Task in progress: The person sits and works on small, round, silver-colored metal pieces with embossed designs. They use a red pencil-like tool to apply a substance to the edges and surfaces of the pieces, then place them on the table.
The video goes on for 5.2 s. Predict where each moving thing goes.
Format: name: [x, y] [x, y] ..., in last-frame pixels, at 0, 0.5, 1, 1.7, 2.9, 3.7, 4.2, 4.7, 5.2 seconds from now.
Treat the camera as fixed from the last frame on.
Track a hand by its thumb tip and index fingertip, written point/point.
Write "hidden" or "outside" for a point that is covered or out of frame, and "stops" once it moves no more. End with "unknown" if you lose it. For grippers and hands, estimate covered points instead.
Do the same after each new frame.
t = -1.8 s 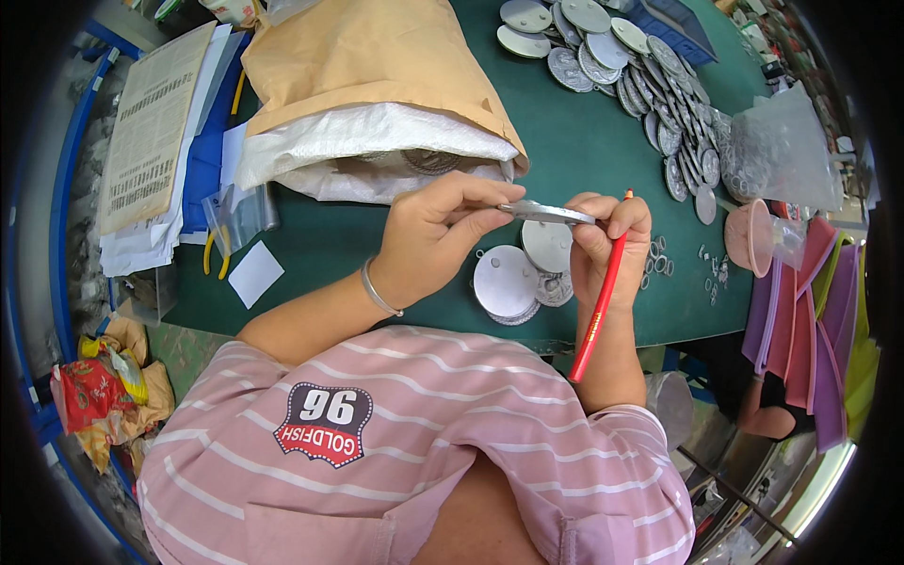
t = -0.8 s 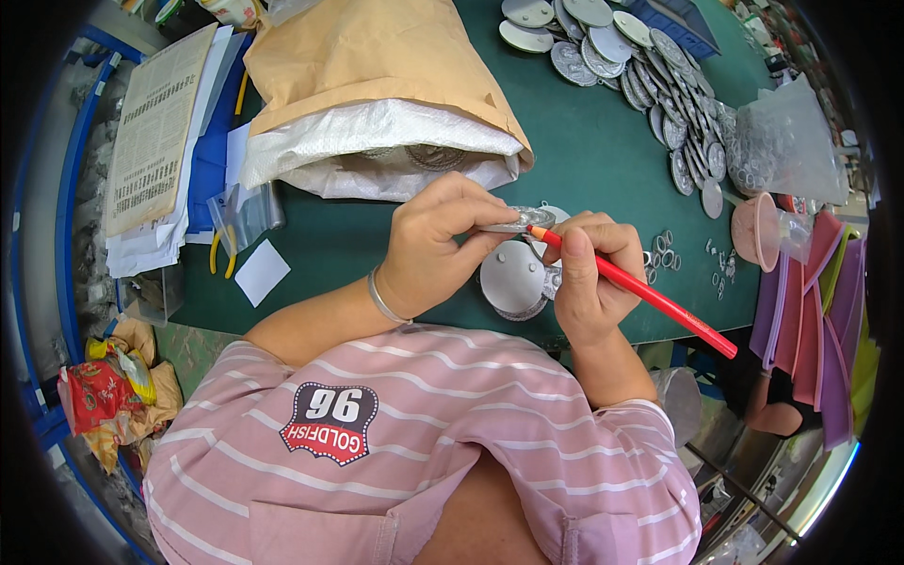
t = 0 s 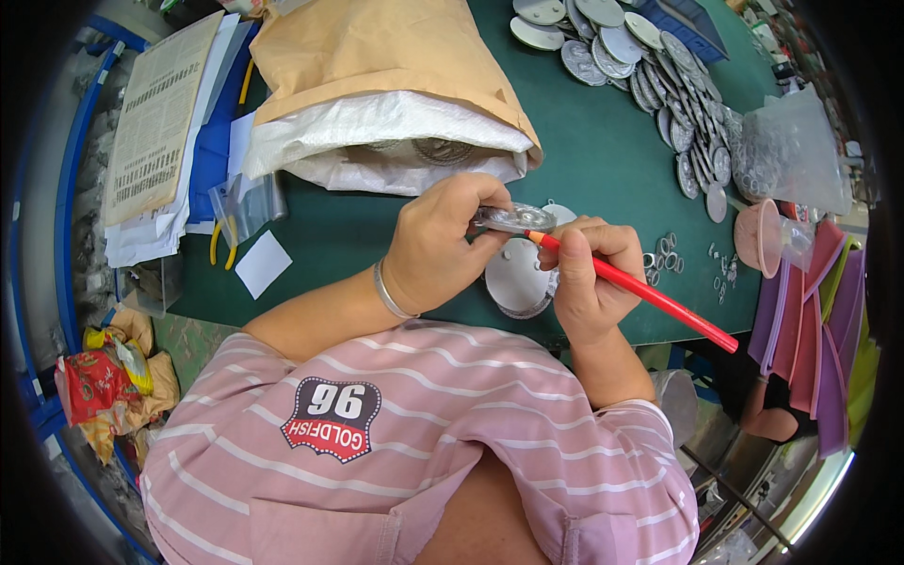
red pencil: [636, 287] [572, 285] [574, 284] [594, 276] [536, 59] [596, 281] [634, 302] [640, 310] [630, 312]
round silver embossed medallion: [537, 34] [537, 34] [537, 34] [537, 34] [540, 27] [538, 227] [532, 233] [533, 234] [511, 231]
left hand: [504, 224]/[500, 195] [506, 221]/[493, 176] [519, 231]/[493, 180] [486, 186]/[498, 186] [460, 171]/[468, 162] [524, 227]/[529, 203] [513, 235]/[530, 212] [505, 237]/[533, 218] [488, 231]/[508, 211]
right hand: [564, 233]/[573, 246] [528, 235]/[543, 220] [537, 234]/[554, 213] [533, 262]/[576, 231] [533, 47]/[551, 34] [566, 233]/[605, 234] [623, 230]/[608, 209] [605, 257]/[593, 261] [592, 264]/[585, 272]

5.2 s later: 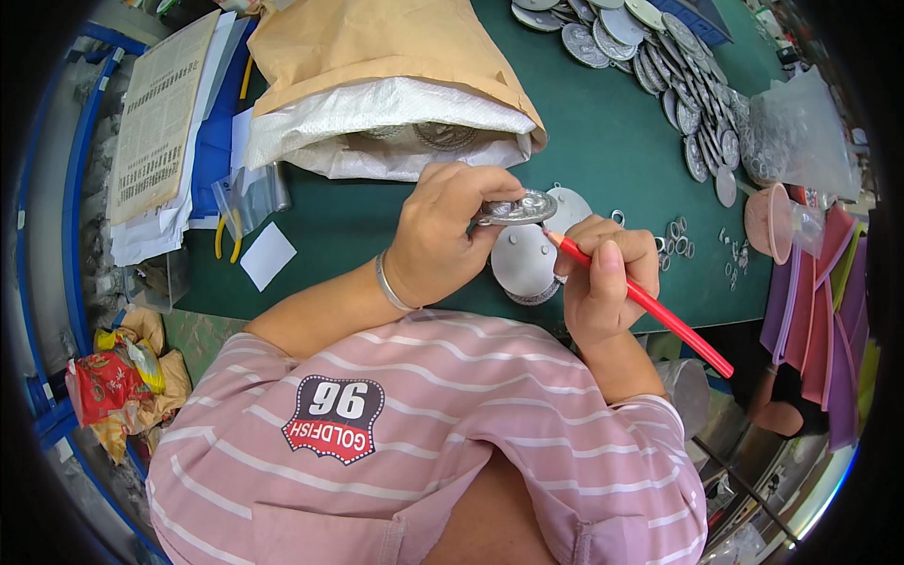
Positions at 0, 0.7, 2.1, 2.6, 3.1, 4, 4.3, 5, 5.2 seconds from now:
red pencil: [641, 295] [633, 305] [619, 279] [632, 271] [653, 255] [672, 284] [671, 282] [677, 250] [640, 233]
round silver embossed medallion: [514, 209] [512, 207] [534, 188] [544, 203] [550, 196] [534, 198] [532, 197] [530, 184] [518, 184]
left hand: [493, 214]/[513, 192] [494, 211]/[517, 190] [507, 211]/[509, 175] [522, 220]/[519, 192] [506, 210]/[513, 193] [491, 197]/[496, 186] [491, 199]/[497, 188] [483, 188]/[495, 176] [497, 196]/[489, 162]
right hand: [601, 245]/[593, 254] [582, 249]/[580, 254] [566, 209]/[604, 221] [566, 217]/[626, 210] [589, 214]/[640, 201] [617, 231]/[615, 235] [604, 237]/[603, 244] [645, 212]/[623, 208] [610, 165]/[589, 159]

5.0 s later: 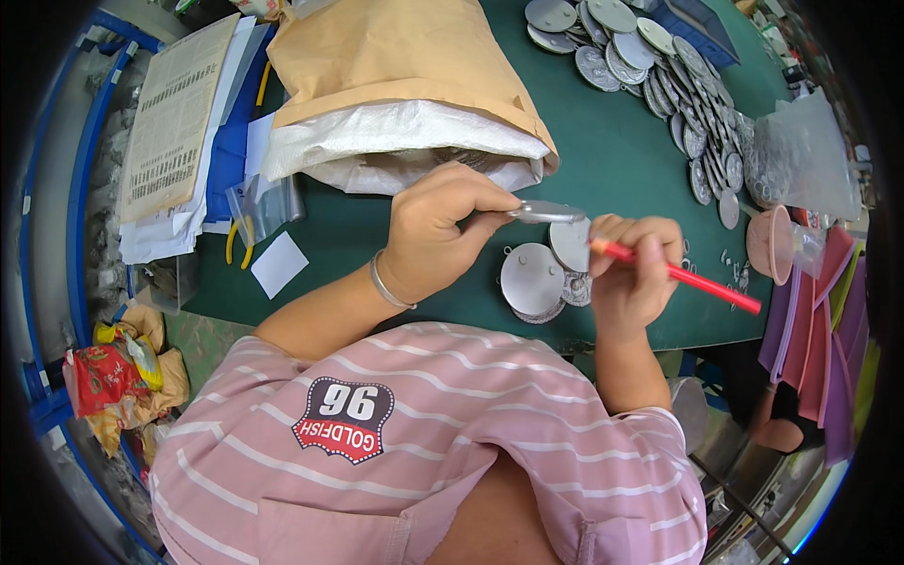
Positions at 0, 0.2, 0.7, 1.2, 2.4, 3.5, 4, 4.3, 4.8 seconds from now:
red pencil: [678, 274] [644, 256] [596, 291] [657, 264] [630, 293] [607, 303] [623, 294] [610, 292] [613, 295]
round silver embossed medallion: [542, 212] [532, 212] [544, 204] [468, 186] hidden hidden hidden hidden hidden
round silver embossed medallion: [633, 49] [633, 49] [633, 49] [633, 49] [556, 213] [541, 233] [560, 221] [532, 221] [539, 230]
left hand: [494, 210]/[506, 200] [508, 218]/[501, 185] [481, 164]/[529, 183] [438, 151]/[461, 137] [521, 218]/[534, 194] [521, 240]/[527, 218] [518, 236]/[518, 216] [508, 223]/[514, 212] [507, 227]/[506, 214]
right hand: [649, 237]/[628, 233] [617, 190]/[596, 183] [547, 233]/[562, 214] [633, 185]/[623, 192] [604, 215]/[632, 231] [561, 240]/[608, 248] [587, 234]/[629, 238] [585, 224]/[614, 223] [556, 242]/[609, 235]

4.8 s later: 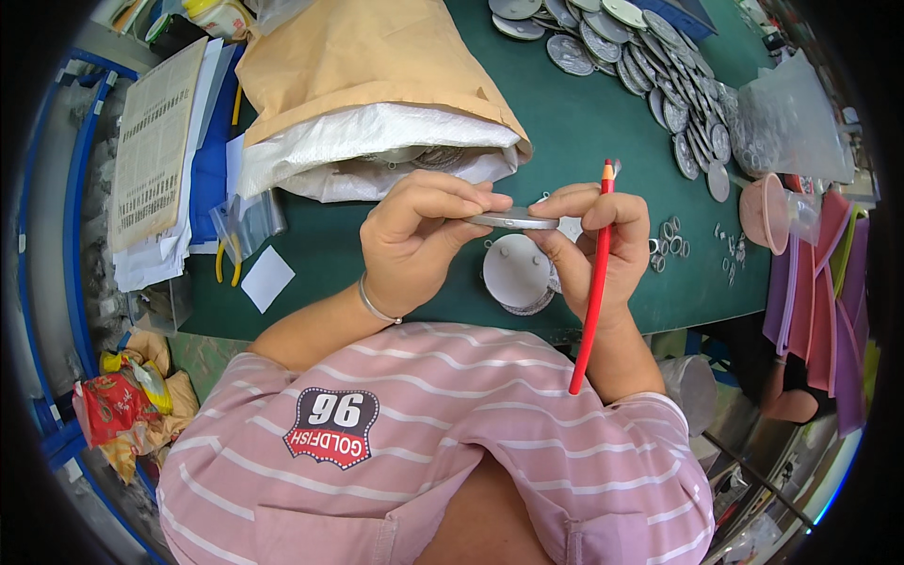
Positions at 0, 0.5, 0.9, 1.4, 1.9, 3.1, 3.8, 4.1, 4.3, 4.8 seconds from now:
red pencil: [596, 281] [618, 285] [642, 290] [649, 279] [637, 284] [635, 244] [636, 264] [634, 263] [645, 261] [600, 266]
round silver embossed medallion: [511, 220] [501, 205] [501, 209] [504, 220] [499, 224] [523, 220] [524, 222] [516, 229] [512, 222] [497, 206]
left hand: [480, 221]/[476, 208] [489, 222]/[493, 206] [489, 223]/[496, 209] [491, 234]/[499, 221] [490, 236]/[494, 201] [481, 189]/[502, 194] [478, 179]/[513, 222] [495, 213]/[512, 227] [491, 216]/[507, 219] [461, 184]/[497, 201]
right hand: [533, 231]/[586, 219] [571, 220]/[589, 185] [562, 232]/[571, 240] [573, 232]/[573, 243] [560, 241]/[558, 245] [569, 189]/[590, 182] [560, 201]/[587, 213] [561, 198]/[581, 213] [595, 180]/[581, 187] [543, 200]/[548, 191]

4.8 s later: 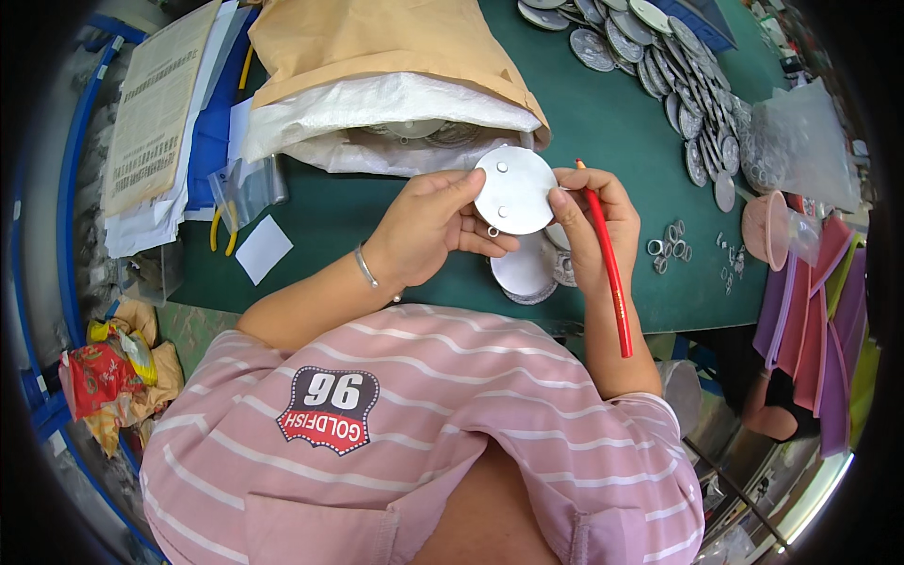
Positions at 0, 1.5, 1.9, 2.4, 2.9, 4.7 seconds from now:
red pencil: [610, 261] [627, 275] [599, 258] [673, 217] [707, 172] [660, 271]
round silver embossed medallion: [514, 191] [530, 179] [522, 182] hidden hidden hidden
round silver embossed medallion: hidden hidden hidden hidden [716, 148] [509, 199]
left hand: [477, 165]/[510, 186] [508, 220]/[524, 201] [502, 217]/[518, 195] [341, 86]/[350, 72] [468, 165]/[473, 143] [532, 261]/[526, 154]
right hand: [559, 190]/[564, 181] [537, 221]/[547, 239] [566, 182]/[577, 167] [673, 158]/[670, 168] [719, 153]/[727, 161] [575, 208]/[577, 225]

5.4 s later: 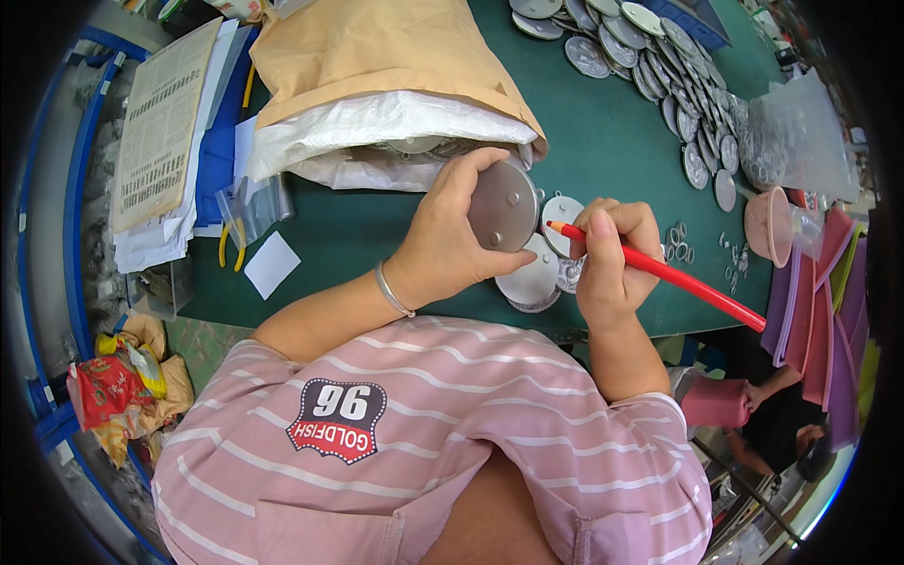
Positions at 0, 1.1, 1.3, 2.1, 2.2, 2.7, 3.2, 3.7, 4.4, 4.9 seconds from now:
red pencil: [660, 270] [645, 278] [605, 281] [625, 232] [628, 230] [622, 229] [597, 242] [610, 254] [605, 258] [602, 256]
round silver embossed medallion: [503, 208] [501, 206] [505, 209] [533, 200] [535, 200] [532, 197] [542, 214] [559, 211] [545, 217] [526, 188]
left hand: [526, 254]/[504, 155] [527, 255]/[500, 155] [528, 254]/[503, 150] [481, 175]/[515, 166] [486, 178]/[516, 166] [496, 178]/[515, 167] [532, 246]/[532, 177] [511, 239]/[527, 211] [513, 204]/[531, 204] [513, 203]/[507, 174]
right hand: [596, 214]/[596, 233] [606, 214]/[593, 211] [565, 210]/[573, 204] [573, 189]/[592, 186] [575, 188]/[591, 187] [565, 191]/[578, 192] [561, 203]/[572, 193] [589, 212]/[613, 204] [586, 211]/[611, 223] [577, 202]/[602, 196]

